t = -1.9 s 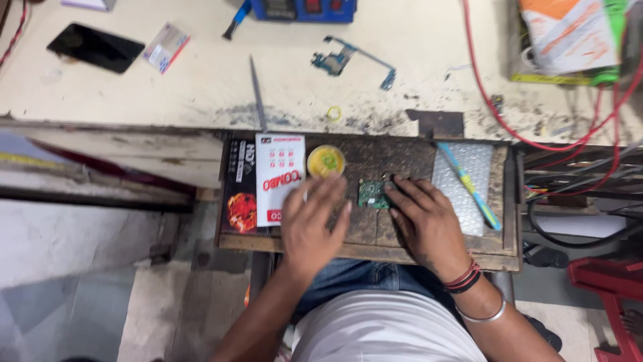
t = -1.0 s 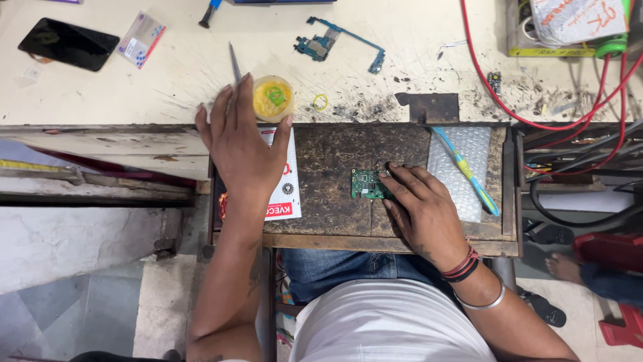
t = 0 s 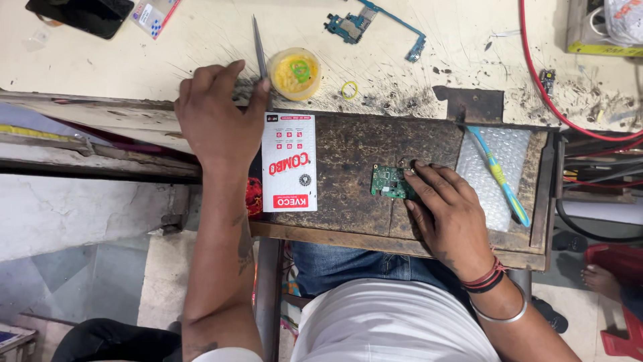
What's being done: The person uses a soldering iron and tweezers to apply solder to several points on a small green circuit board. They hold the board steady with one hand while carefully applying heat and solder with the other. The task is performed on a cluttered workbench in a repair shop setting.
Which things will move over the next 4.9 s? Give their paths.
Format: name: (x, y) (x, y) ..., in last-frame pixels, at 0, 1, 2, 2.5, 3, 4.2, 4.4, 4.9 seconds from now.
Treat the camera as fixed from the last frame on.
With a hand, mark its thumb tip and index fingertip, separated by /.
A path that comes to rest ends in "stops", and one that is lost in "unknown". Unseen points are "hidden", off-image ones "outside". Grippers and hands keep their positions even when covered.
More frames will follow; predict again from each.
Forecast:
metal tweezers: (260, 52) (262, 80) (264, 182) (217, 167) (237, 81) (323, 156) (352, 158) (347, 152)
left hand: (261, 82)/(236, 61) (224, 97)/(210, 98) (268, 166)/(254, 167) (252, 159)/(245, 153) (264, 78)/(257, 71) (334, 155)/(328, 151) (365, 165)/(365, 162) (366, 169)/(365, 166)
right hand: (409, 203)/(408, 173) (407, 208)/(408, 176) (411, 207)/(414, 173) (409, 204)/(413, 172) (408, 205)/(412, 173) (410, 202)/(413, 169) (414, 193)/(412, 159) (411, 190)/(412, 169)

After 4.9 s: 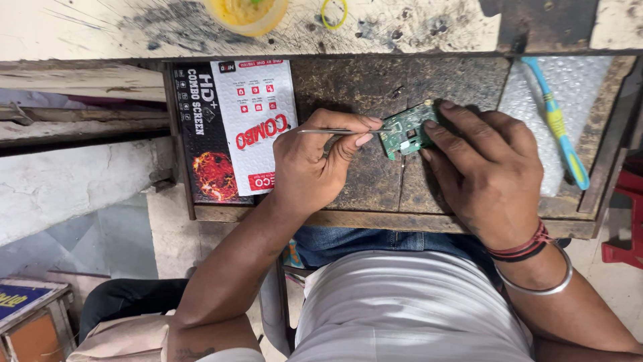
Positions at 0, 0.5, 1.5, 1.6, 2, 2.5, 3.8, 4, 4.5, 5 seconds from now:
metal tweezers: (337, 131) (347, 141) (346, 140) (347, 141) (352, 144) (362, 146) (321, 128) (317, 124) (331, 140) (352, 150)
small green circuit board: (408, 131) (408, 131) (409, 126) (414, 119) (397, 118) (394, 118) (386, 122) stops
green-handled soldering iron: hidden hidden hidden hidden hidden hidden hidden hidden (543, 215) (512, 207)
left hand: (366, 131)/(364, 126) (376, 140)/(373, 134) (374, 139)/(370, 133) (373, 140)/(370, 136) (379, 143)/(378, 139) (384, 146)/(383, 141) (353, 133)/(347, 127) (353, 131)/(348, 124) (360, 141)/(364, 133) (380, 149)/(375, 144)
right hand: (428, 151)/(431, 125) (425, 155)/(434, 126) (400, 155)/(421, 108) (402, 156)/(433, 101) (408, 154)/(425, 95) (411, 153)/(422, 97) unknown

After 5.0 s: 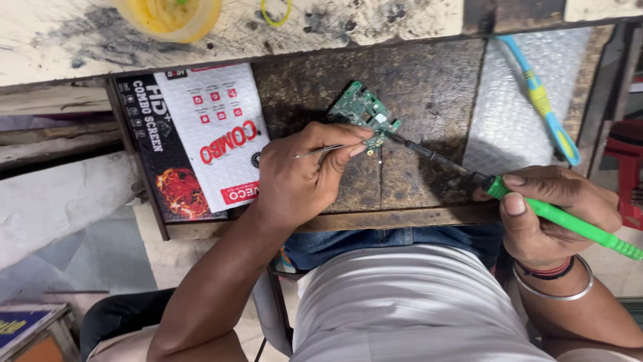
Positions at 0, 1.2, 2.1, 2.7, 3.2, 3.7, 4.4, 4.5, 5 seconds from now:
green-handled soldering iron: (504, 191) (493, 182) (491, 184) (487, 185) (490, 185) (492, 184) (491, 183) stops
right hand: (512, 191)/(514, 180) (493, 181)/(495, 175) (492, 178)/(494, 176) (491, 181)/(494, 176) (493, 180)/(495, 177) (494, 179)/(495, 175) (494, 177)/(494, 173) stops

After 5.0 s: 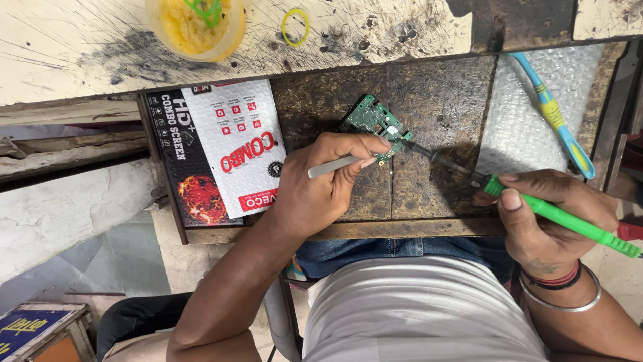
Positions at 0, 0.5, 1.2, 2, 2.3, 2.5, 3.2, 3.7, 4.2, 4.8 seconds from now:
metal tweezers: (344, 162) (336, 157) (319, 153) (342, 155) (328, 155) (328, 151) (334, 150) (337, 149) (338, 153) (349, 153)
green-handled soldering iron: (504, 191) (507, 192) (511, 202) (501, 197) (515, 198) (520, 199) (506, 192) (494, 182) (510, 194) (503, 194)
left hand: (369, 156)/(359, 149) (364, 155)/(353, 145) (352, 145)/(341, 141) (366, 152)/(356, 148) (358, 148)/(350, 145) (356, 143)/(346, 141) (360, 143)/(348, 139) (361, 143)/(349, 139) (363, 143)/(353, 143) (375, 149)/(360, 144)
right hand: (511, 188)/(511, 186) (511, 188)/(512, 186) (516, 202)/(520, 194) (501, 195)/(508, 188) (521, 199)/(526, 192) (527, 198)/(533, 196) (509, 190)/(513, 185) (487, 189)/(503, 177) (508, 191)/(516, 185) (499, 193)/(510, 186)

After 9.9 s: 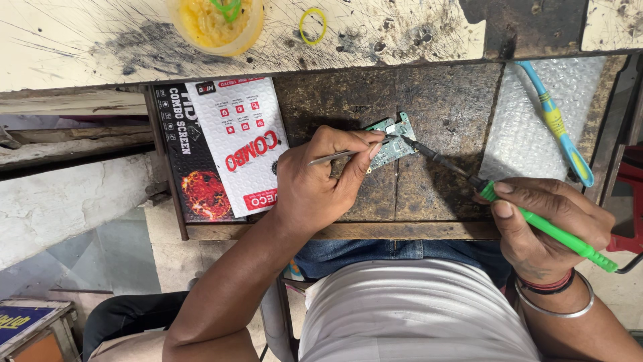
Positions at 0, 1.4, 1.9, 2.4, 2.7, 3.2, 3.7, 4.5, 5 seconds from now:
green-handled soldering iron: (498, 197) (502, 195) (500, 195) (496, 205) (479, 208) (479, 207) (475, 208) stops
right hand: (500, 193)/(509, 189) (506, 190)/(510, 187) (501, 191)/(507, 183) (497, 210)/(515, 197) (479, 211)/(498, 202) (478, 207)/(493, 200) (474, 211)/(491, 200) stops

